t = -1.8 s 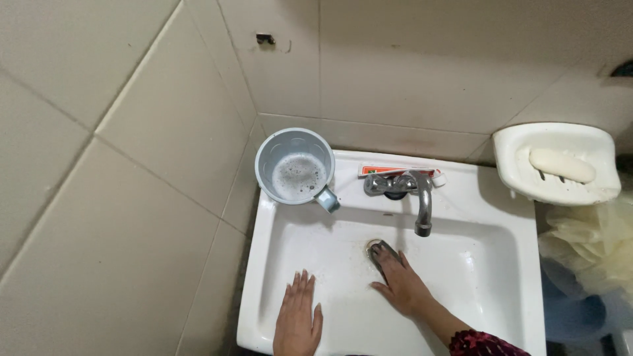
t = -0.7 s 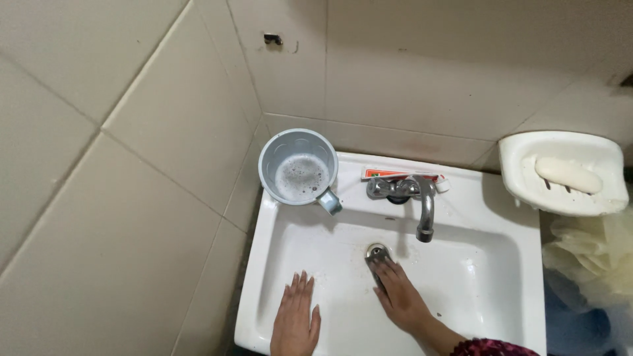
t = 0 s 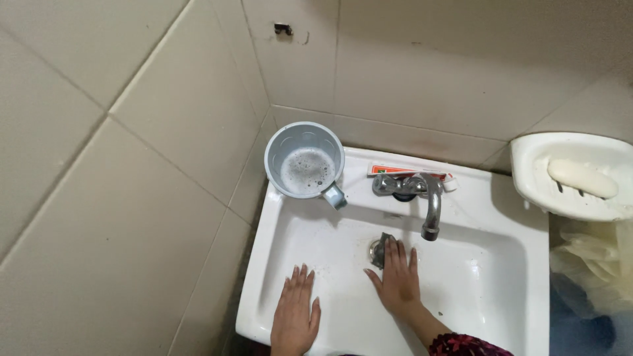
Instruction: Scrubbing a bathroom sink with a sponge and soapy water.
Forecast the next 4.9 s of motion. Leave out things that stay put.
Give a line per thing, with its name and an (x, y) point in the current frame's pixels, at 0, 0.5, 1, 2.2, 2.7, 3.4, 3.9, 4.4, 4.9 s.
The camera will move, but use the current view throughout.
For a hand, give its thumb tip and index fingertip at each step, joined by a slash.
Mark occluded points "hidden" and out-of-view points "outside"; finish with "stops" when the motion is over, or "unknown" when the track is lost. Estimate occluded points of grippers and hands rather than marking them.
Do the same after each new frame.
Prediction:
dark green scouring pad: (385, 250) (375, 278) (326, 264) (342, 276) (395, 248) (453, 317) (435, 302) (438, 302) (441, 303)
left hand: (316, 300)/(309, 272) (318, 300)/(311, 273) (316, 301)/(309, 274) (317, 303)/(311, 274) (317, 305)/(311, 277) (318, 306)/(312, 279) (309, 262)/(302, 243) (315, 209)/(317, 204) (313, 193)/(323, 189)
right hand: (366, 271)/(388, 243) (364, 303)/(379, 268) (319, 293)/(317, 259) (337, 311)/(332, 274) (379, 274)/(390, 242) (454, 326)/(460, 313) (445, 285)/(432, 310) (451, 258)/(454, 294) (449, 283)/(440, 292)

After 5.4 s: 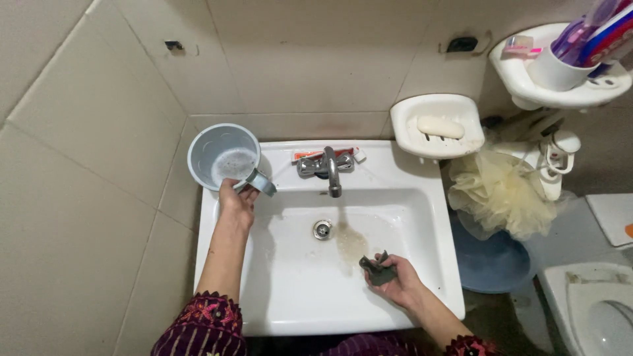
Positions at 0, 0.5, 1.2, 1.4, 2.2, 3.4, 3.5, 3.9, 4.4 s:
light blue plastic mug: (226, 158) (266, 228) (350, 264) (340, 257) (314, 240) (439, 203) stops
dark green scouring pad: (378, 269) (366, 246) (334, 254) (327, 256) (389, 284) (463, 268) (463, 267) (447, 278) hidden
left hand: (235, 178)/(248, 176) (263, 255)/(254, 245) (328, 278)/(311, 253) (320, 273)/(305, 247) (297, 258)/(294, 247) (472, 223)/(456, 197) (474, 217)/(457, 194) (477, 219)/(472, 192) (470, 225)/(464, 196)
right hand: (384, 260)/(377, 254) (369, 237)/(360, 231) (335, 265)/(337, 264) (337, 260)/(334, 252) (391, 281)/(390, 275) (468, 273)/(456, 259) (473, 276)/(458, 262) (457, 281)/(439, 268) (452, 272)/(434, 257)

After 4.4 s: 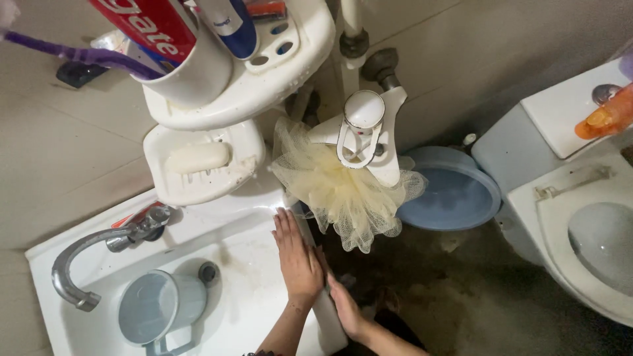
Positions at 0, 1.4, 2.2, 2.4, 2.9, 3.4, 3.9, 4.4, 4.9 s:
right hand: (334, 280)/(321, 262) (329, 263)/(319, 243) (313, 239)/(305, 216) (317, 239)/(308, 220) (311, 214)/(302, 212) (316, 226)/(304, 217) (306, 205)/(305, 202) (289, 189)/(289, 186) (311, 200)/(301, 204)

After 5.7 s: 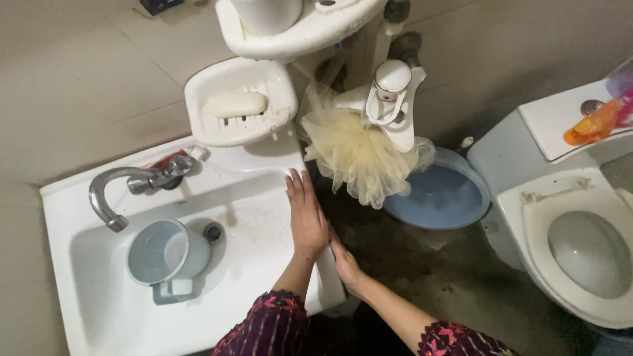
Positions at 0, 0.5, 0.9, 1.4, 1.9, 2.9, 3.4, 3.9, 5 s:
left hand: (317, 200)/(302, 170) (311, 235)/(302, 201) (281, 307)/(267, 277) outside/(193, 336) outside/(189, 334) outside/(202, 321) outside/(228, 317) outside/(226, 314) outside/(223, 318)
right hand: (334, 238)/(326, 225) (329, 280)/(335, 256) (328, 287)/(338, 264) (346, 262)/(353, 265) (303, 280)/(299, 281) (355, 267)/(337, 249) (327, 269)/(310, 258) (359, 264)/(337, 254) (310, 296)/(314, 282)

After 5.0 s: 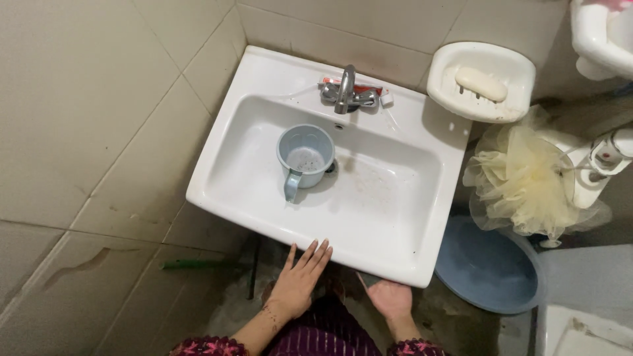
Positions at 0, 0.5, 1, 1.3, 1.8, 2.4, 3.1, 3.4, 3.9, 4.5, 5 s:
dark green scouring pad: (368, 280) (354, 272) (338, 264) (332, 269) (334, 268) (308, 255) hidden hidden hidden (258, 234) hidden
left hand: (307, 287)/(329, 247) (305, 286)/(319, 251) (295, 281)/(299, 277) (296, 258)/(312, 259) (291, 248)/(331, 246) (256, 250)/(302, 235) (296, 246)/(326, 234) (297, 247)/(333, 236) (248, 244)/(280, 226) (217, 238)/(260, 222) (231, 238)/(271, 220)
right hand: (375, 279)/(380, 271) (405, 260)/(394, 242) (367, 249)/(350, 234) (352, 257)/(334, 247) (361, 273)/(348, 269) (348, 266)/(331, 242) (327, 261)/(316, 232) (324, 257)/(314, 228) (323, 259)/(315, 229) (325, 260)/(316, 229) (299, 246)/(297, 218)

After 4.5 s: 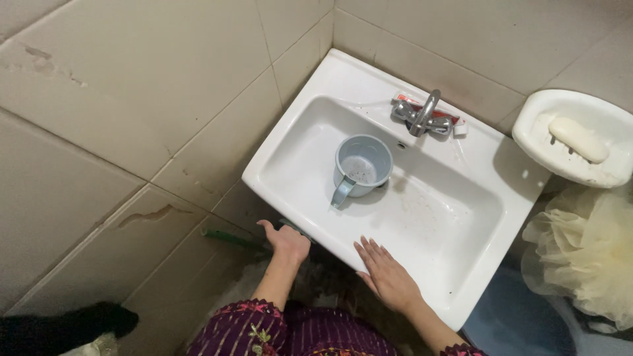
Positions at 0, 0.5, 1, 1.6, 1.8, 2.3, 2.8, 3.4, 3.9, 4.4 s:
dark green scouring pad: (295, 228) hidden hidden hidden hidden (265, 207) (256, 181) (262, 169) (312, 224) (264, 180)
left hand: (258, 221)/(298, 217) (270, 225)/(309, 218) (268, 219)/(306, 211) (256, 220)/(293, 207) (255, 217)/(292, 206) (227, 204)/(266, 195) (284, 187)/(248, 174) (289, 189)/(259, 162) (326, 261)/(324, 222) (284, 186)/(258, 172)
right hand: (358, 273)/(357, 241) (335, 252)/(340, 224) (316, 245)/(328, 213) (317, 244)/(329, 213) (318, 243)/(329, 212) (318, 244)/(330, 214) (320, 244)/(331, 215) (321, 245)/(332, 215) (332, 254)/(332, 211) (334, 255)/(334, 214)

